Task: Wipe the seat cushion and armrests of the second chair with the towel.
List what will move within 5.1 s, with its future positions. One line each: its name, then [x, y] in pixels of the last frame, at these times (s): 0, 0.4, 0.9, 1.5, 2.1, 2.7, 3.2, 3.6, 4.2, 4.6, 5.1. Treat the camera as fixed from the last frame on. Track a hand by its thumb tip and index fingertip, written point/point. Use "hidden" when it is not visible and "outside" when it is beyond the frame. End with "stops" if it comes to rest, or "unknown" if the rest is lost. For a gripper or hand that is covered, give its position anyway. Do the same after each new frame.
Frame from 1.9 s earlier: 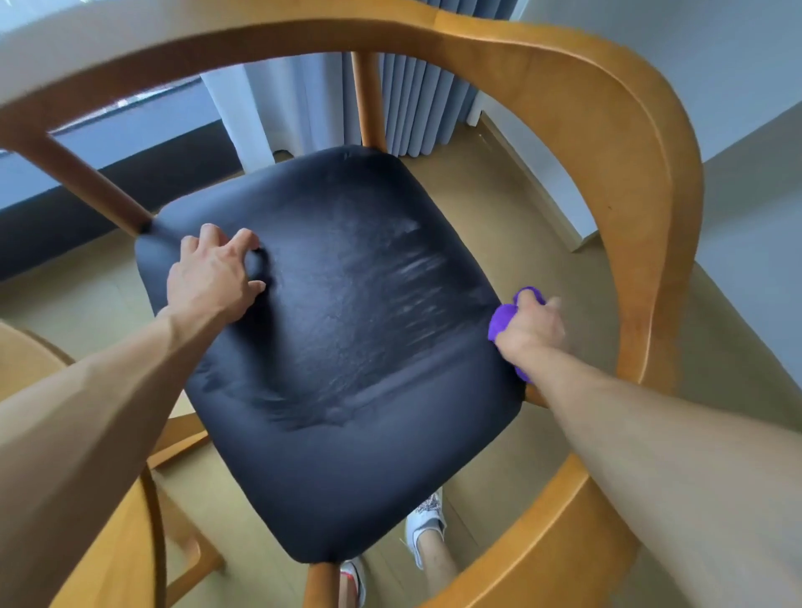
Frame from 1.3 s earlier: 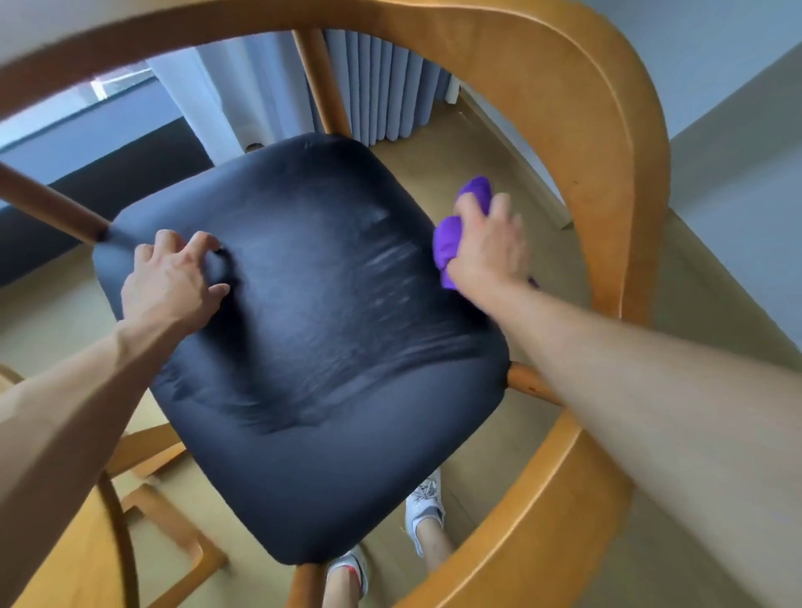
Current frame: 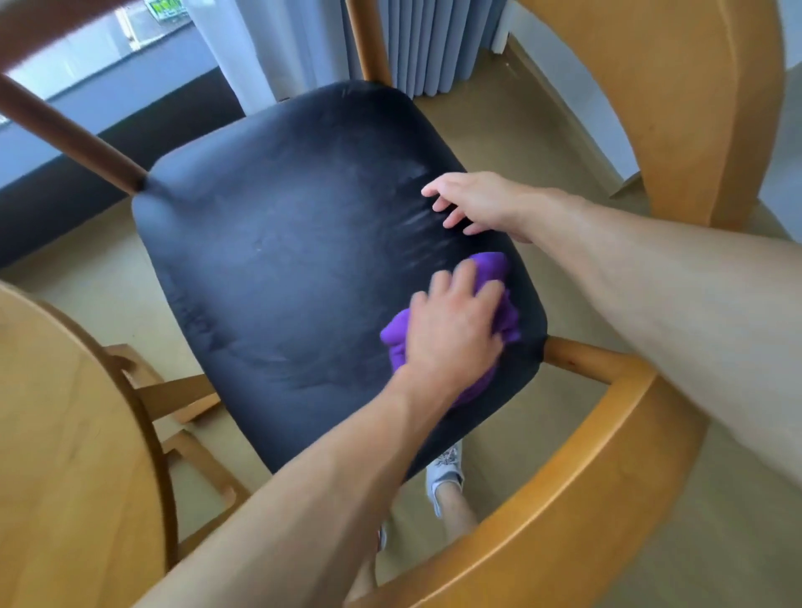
purple towel: [457, 323] [455, 384] [479, 345] [347, 437] [226, 268] [187, 246] [322, 444] [345, 276] [434, 389] [212, 260] [411, 305]
left hand: [496, 330]/[487, 292] [478, 411]/[479, 394] [539, 343]/[530, 302] [362, 478]/[352, 447] [232, 278]/[209, 258] [173, 246]/[155, 227] [326, 465]/[312, 433] [339, 261]/[341, 234] [453, 397]/[457, 378] [208, 251]/[193, 237] [417, 304]/[409, 284]
right hand: [438, 190]/[420, 197] [434, 258]/[415, 216] [424, 246]/[403, 225] [432, 294]/[405, 233] [435, 292]/[408, 245] [432, 295]/[407, 248] [429, 296]/[406, 247] [423, 220]/[405, 227] [432, 226]/[405, 228] [435, 221]/[408, 228] [450, 225]/[406, 228]

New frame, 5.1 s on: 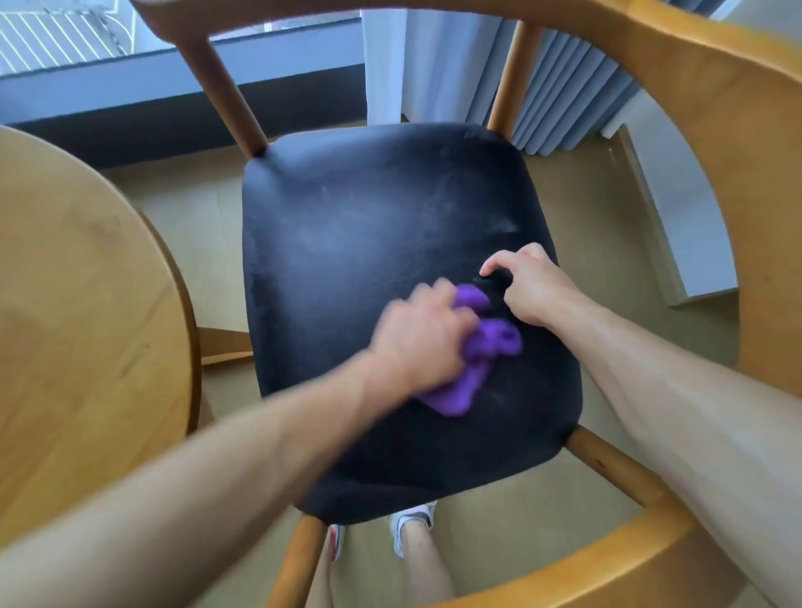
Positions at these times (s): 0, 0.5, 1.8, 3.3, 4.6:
purple towel: [466, 349] [448, 352] [252, 168] [229, 117] [515, 77]
left hand: [474, 350]/[471, 328] [465, 376]/[452, 354] [169, 152]/[170, 142] [230, 103]/[231, 106] [489, 79]/[495, 76]
right hand: [527, 288]/[484, 275] [521, 292]/[483, 274] [299, 137]/[313, 151] [242, 92]/[243, 96] [541, 74]/[540, 76]

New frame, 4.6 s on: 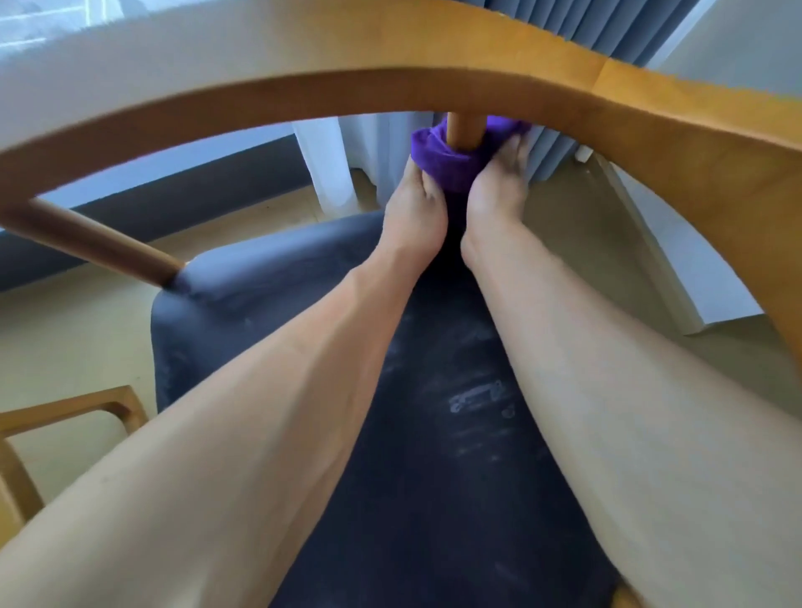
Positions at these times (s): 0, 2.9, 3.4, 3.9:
purple towel: [461, 153] outside hidden outside
right hand: [492, 150]/[491, 145] outside unknown

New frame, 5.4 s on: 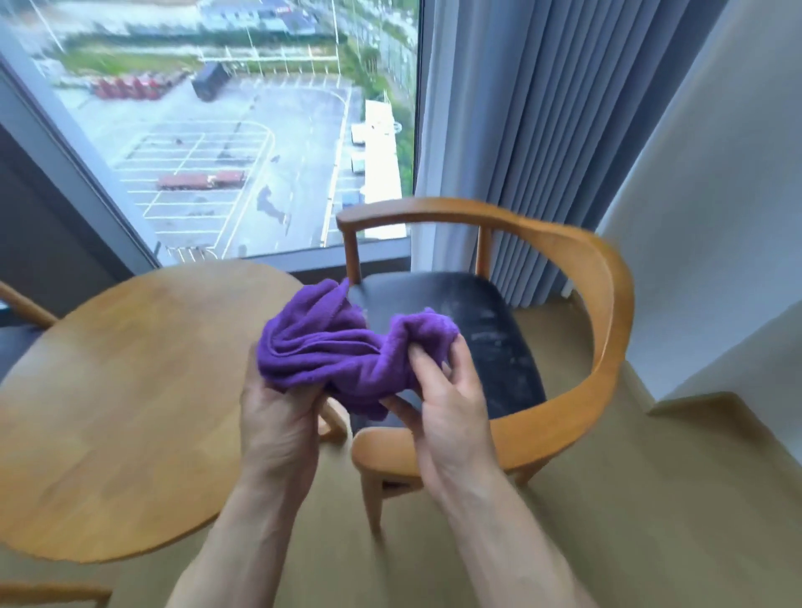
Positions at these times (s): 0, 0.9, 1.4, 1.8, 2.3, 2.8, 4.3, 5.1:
purple towel: [351, 349] [486, 113] [434, 161] [391, 208] [365, 217] [352, 224] [399, 215] [424, 215]
left hand: [336, 361]/[314, 319] [473, 140]/[450, 136] [436, 164]/[417, 179] [396, 202]/[373, 223] [357, 202]/[343, 216] [338, 214]/[333, 236] [390, 199]/[383, 232] [413, 197]/[400, 228]
right hand: [407, 343]/[408, 321] [527, 84]/[533, 58] [433, 135]/[432, 130] [395, 197]/[384, 199] [366, 205]/[347, 209] [341, 209]/[341, 218] [393, 202]/[400, 209] [416, 200]/[424, 207]

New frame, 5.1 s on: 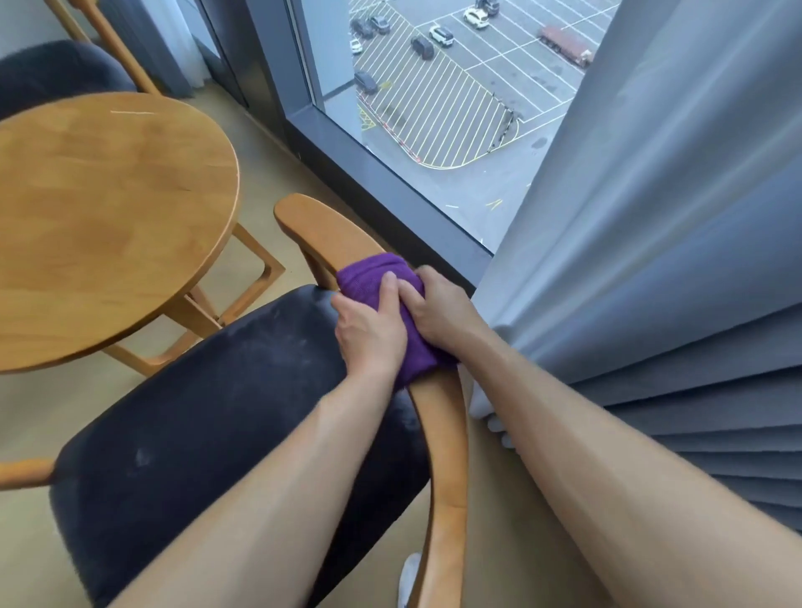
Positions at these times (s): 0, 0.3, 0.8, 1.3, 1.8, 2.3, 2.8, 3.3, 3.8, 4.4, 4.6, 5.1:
purple towel: [391, 307] [385, 300] [443, 459] outside [432, 584] [438, 583] outside outside outside outside outside outside
left hand: [386, 270]/[348, 289] [381, 268]/[344, 284] [466, 438]/[410, 403] outside [465, 513]/[439, 511] [465, 506]/[436, 497] outside outside outside outside outside outside
right hand: [398, 277]/[411, 295] [399, 274]/[404, 286] [477, 453]/[447, 458] outside [481, 531]/[459, 512] [477, 525]/[462, 509] outside outside outside outside outside outside

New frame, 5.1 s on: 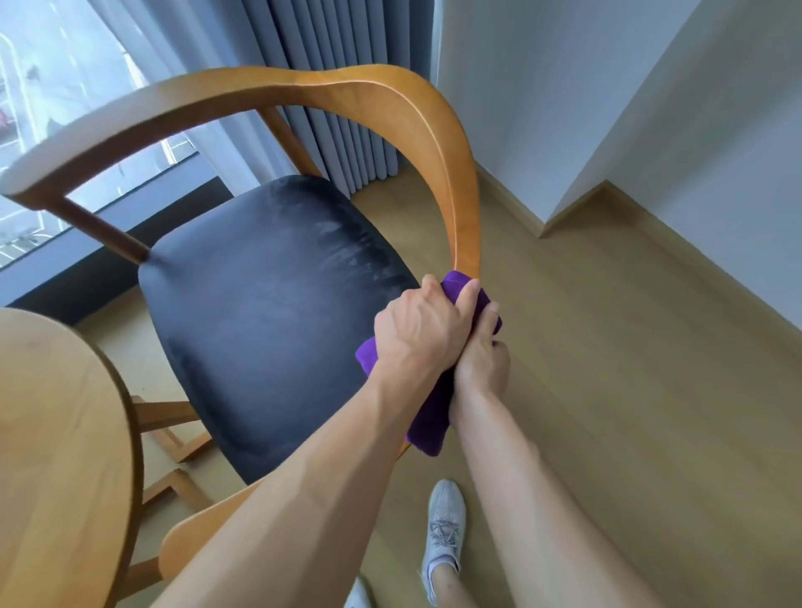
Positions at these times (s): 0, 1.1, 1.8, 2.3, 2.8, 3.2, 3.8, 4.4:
purple towel: [439, 357] [234, 532] [439, 365] [324, 478] [224, 534] [352, 451] [463, 317] [455, 206]
left hand: [478, 280]/[437, 310] [277, 476]/[239, 486] [457, 291]/[431, 316] [362, 423]/[330, 437] [268, 481]/[225, 497] [392, 386]/[353, 406] [462, 242]/[453, 256] [424, 175]/[455, 192]
right hand: [491, 298]/[454, 336] [293, 497]/[296, 500] [471, 320]/[440, 344] [367, 449]/[344, 453] [277, 503]/[269, 507] [400, 408]/[378, 423] [491, 258]/[482, 281] [476, 173]/[460, 190]

